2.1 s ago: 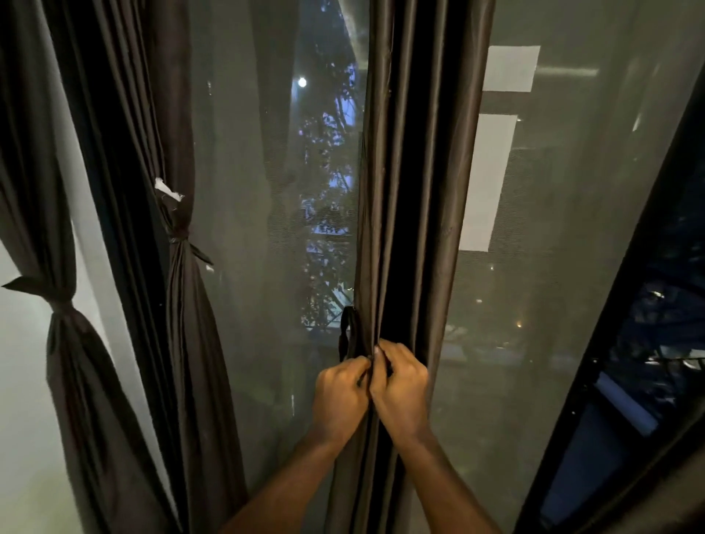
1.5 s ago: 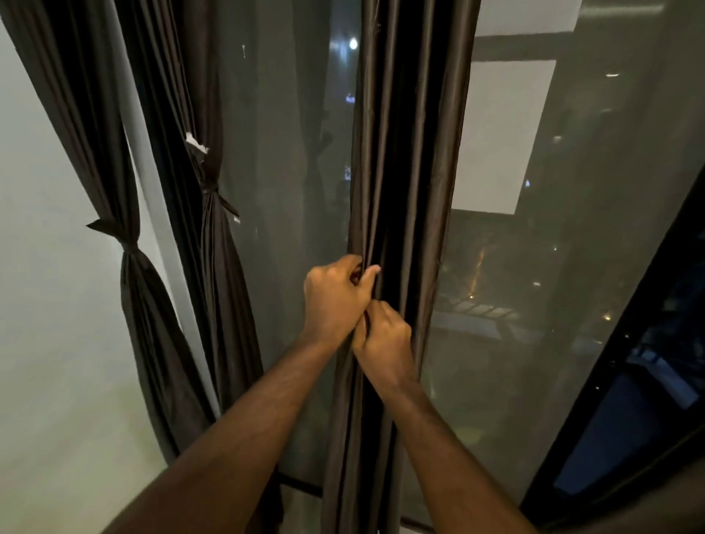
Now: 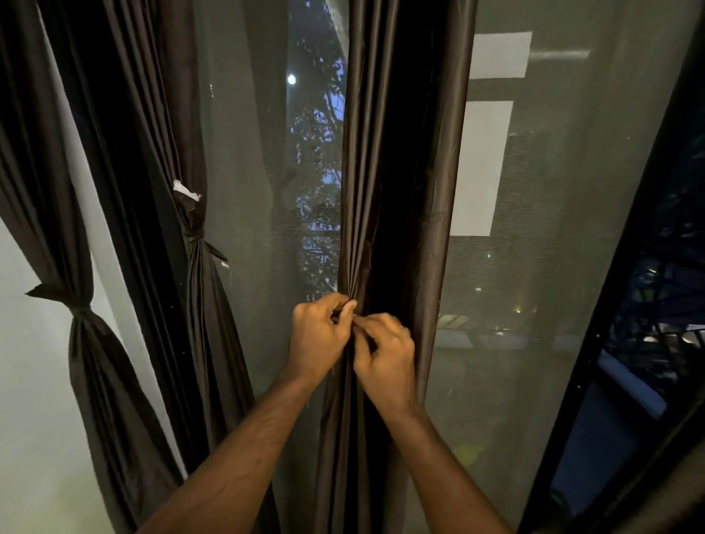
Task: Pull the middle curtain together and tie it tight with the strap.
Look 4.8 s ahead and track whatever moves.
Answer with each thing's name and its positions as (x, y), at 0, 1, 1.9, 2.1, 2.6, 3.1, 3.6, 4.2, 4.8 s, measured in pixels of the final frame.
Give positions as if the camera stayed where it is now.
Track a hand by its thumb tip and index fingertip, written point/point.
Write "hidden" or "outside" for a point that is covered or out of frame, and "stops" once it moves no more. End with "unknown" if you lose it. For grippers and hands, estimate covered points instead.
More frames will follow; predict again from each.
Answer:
dark brown curtain: (388, 264) (387, 262) (375, 259) (372, 256) (380, 259) (380, 261) (385, 261) (367, 261) (363, 257)
left hand: (352, 300)/(348, 308) (351, 301)/(344, 318) (338, 302)/(330, 316) (338, 301)/(332, 315) (348, 306)/(347, 320) (352, 305)/(344, 319) (355, 303)/(350, 319) (349, 303)/(341, 324) (348, 307)/(351, 322)
right hand: (361, 329)/(354, 320) (368, 333)/(366, 335) (392, 311)/(408, 297) (393, 315)/(398, 310) (358, 330)/(352, 329) (369, 334)/(363, 320) (404, 316)/(428, 295) (383, 333)/(381, 322) (353, 342)/(350, 319)

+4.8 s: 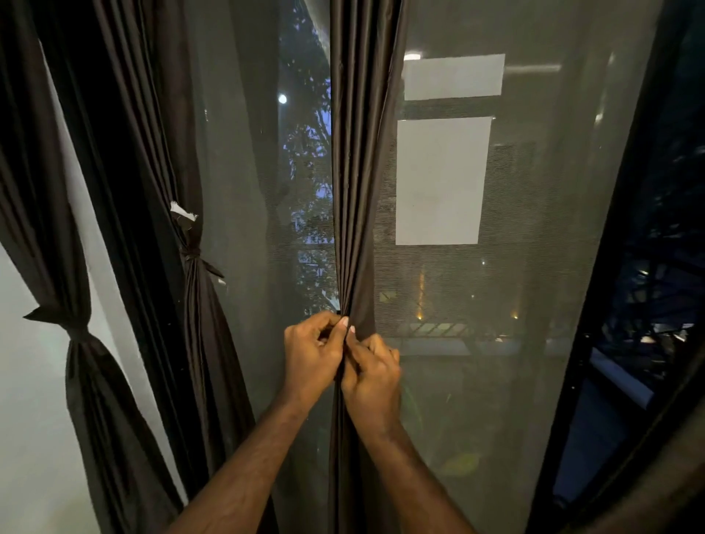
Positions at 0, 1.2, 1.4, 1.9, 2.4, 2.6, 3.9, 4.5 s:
dark brown curtain: (356, 270) (343, 272) (342, 273) (335, 274) (325, 276) (329, 276) (321, 278) (320, 278)
brown strap with white tag: hidden hidden hidden (342, 331) (350, 355) (358, 355) (359, 340) (319, 350)
left hand: (343, 318)/(346, 332) (318, 323)/(310, 337) (329, 330)/(322, 338) (335, 322)/(327, 341) (318, 332)/(323, 335) (324, 332)/(330, 327) (320, 331)/(310, 318) (308, 337)/(311, 335)
right hand: (350, 352)/(345, 329) (372, 335)/(374, 335) (356, 348)/(356, 342) (329, 355)/(324, 358) (362, 335)/(355, 308) (344, 338)/(337, 326) (342, 319)/(346, 330) (318, 327)/(303, 334)

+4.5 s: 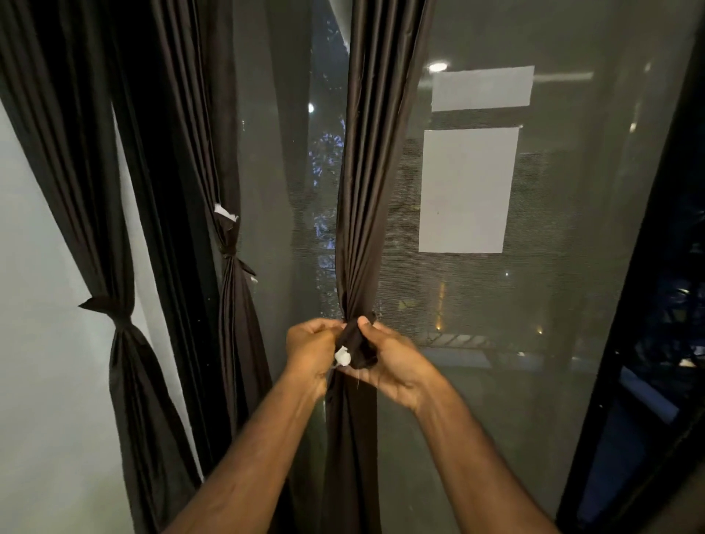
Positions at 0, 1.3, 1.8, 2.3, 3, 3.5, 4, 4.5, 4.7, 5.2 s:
dark brown curtain: (359, 275) (383, 287) (387, 275) (386, 277) (386, 277) (376, 283) (375, 285) (384, 286) (385, 281) (383, 264)
brown strap with white tag: (357, 344) (384, 342) (383, 324) (372, 323) (381, 334) (374, 343) (369, 347) (375, 339) (382, 336) (380, 299)
left hand: (346, 332)/(349, 329) (383, 349)/(381, 355) (378, 326)/(376, 347) (385, 344)/(379, 346) (385, 339)/(375, 353) (366, 329)/(368, 348) (369, 333)/(360, 350) (375, 347)/(381, 342) (370, 329)/(377, 327) (359, 253)/(354, 282)
right hand: (357, 322)/(342, 328) (384, 334)/(380, 326) (387, 343)/(400, 319) (388, 344)/(379, 329) (384, 334)/(384, 343) (394, 328)/(412, 338) (359, 358)/(393, 372) (378, 346)/(389, 368) (382, 343)/(390, 370) (386, 332)/(402, 370)

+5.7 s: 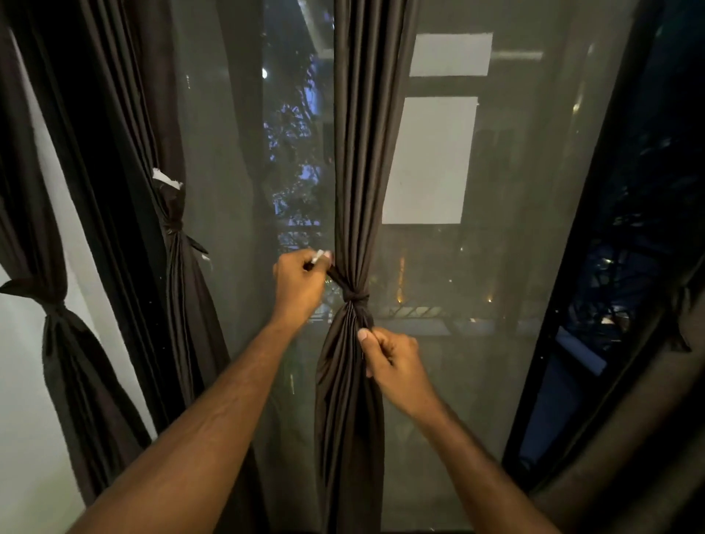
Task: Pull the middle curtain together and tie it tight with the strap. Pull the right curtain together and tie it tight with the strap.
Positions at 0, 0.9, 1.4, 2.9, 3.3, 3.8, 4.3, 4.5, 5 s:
dark brown curtain: (354, 253) outside stops
brown strap with white tag: (352, 295) (373, 259) stops
dark brown curtain: (639, 440) (639, 440) (639, 440) outside outside outside outside outside outside
left hand: (327, 252)/(316, 278) (471, 362)/(446, 380) (636, 346)/(606, 365) outside outside outside outside outside outside
right hand: (364, 327)/(379, 361) (499, 395)/(512, 422) (682, 386)/(702, 416) outside outside outside outside outside outside

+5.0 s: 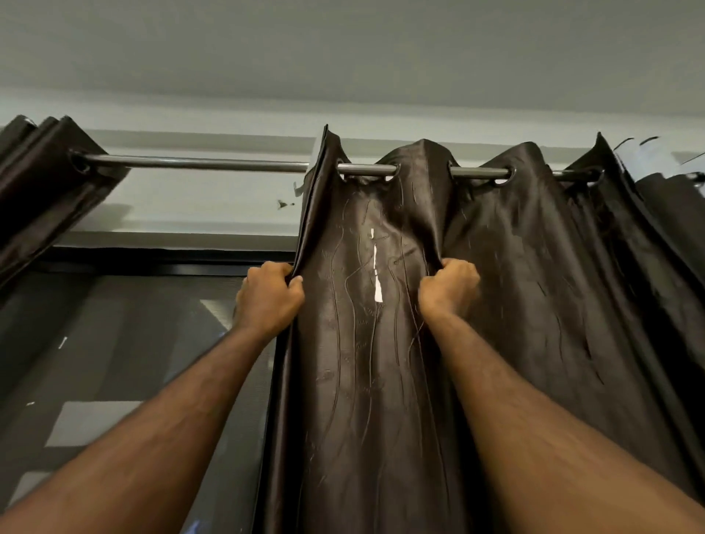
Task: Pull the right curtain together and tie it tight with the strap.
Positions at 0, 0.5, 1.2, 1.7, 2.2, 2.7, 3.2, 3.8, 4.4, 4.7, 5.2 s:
dark brown curtain: (430, 385) (388, 395) (387, 388) (306, 389) (324, 412) (254, 467) outside outside outside outside outside
left hand: (300, 274)/(299, 289) (316, 271)/(311, 298) (310, 286)/(314, 272) (281, 278)/(282, 293) (288, 284)/(288, 275) (259, 312)/(273, 307) (283, 416)/(288, 396) outside outside outside outside
right hand: (438, 282)/(439, 270) (313, 276)/(296, 262) (439, 256)/(446, 239) (293, 265)/(285, 286) (388, 270)/(387, 272) (285, 282)/(276, 284) (305, 382)/(318, 338) outside outside outside unknown

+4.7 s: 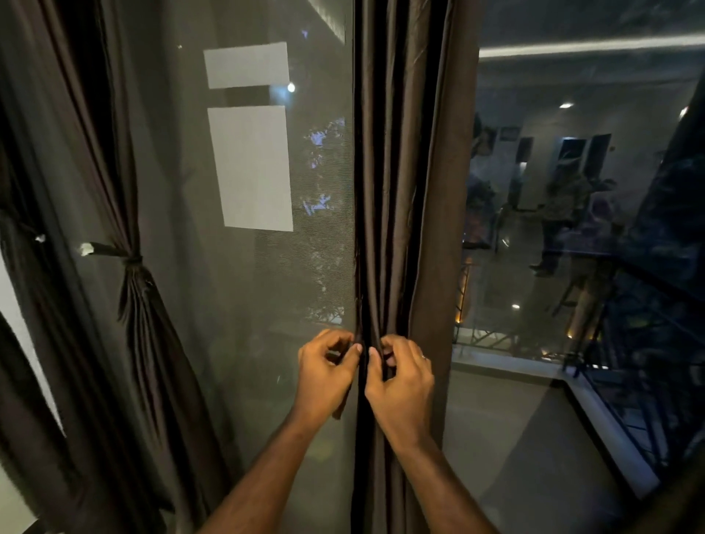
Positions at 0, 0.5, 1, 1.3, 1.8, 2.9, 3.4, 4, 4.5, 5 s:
dark brown curtain: (402, 292) (395, 299) (380, 309) (372, 306) (376, 301) (382, 306) (386, 308) (378, 311) (379, 311) (370, 312)
brown fabric strap: (343, 391) (320, 389) (297, 404) hidden hidden hidden hidden hidden (323, 363) (324, 363)
left hand: (355, 347)/(355, 348) (342, 346)/(347, 348) (335, 342)/(329, 353) (324, 336)/(319, 349) (324, 343)/(327, 348) (333, 345)/(327, 359) (341, 352)/(338, 364) (331, 346)/(325, 358) (347, 349)/(340, 360) (346, 351)/(340, 363)
right hand: (374, 354)/(379, 345) (354, 362)/(352, 347) (346, 370)/(343, 357) (359, 355)/(369, 346) (339, 366)/(334, 364) (380, 375)/(377, 371) (346, 377)/(341, 385) (367, 375)/(390, 370) (379, 387)/(374, 389) (355, 392)/(350, 387)

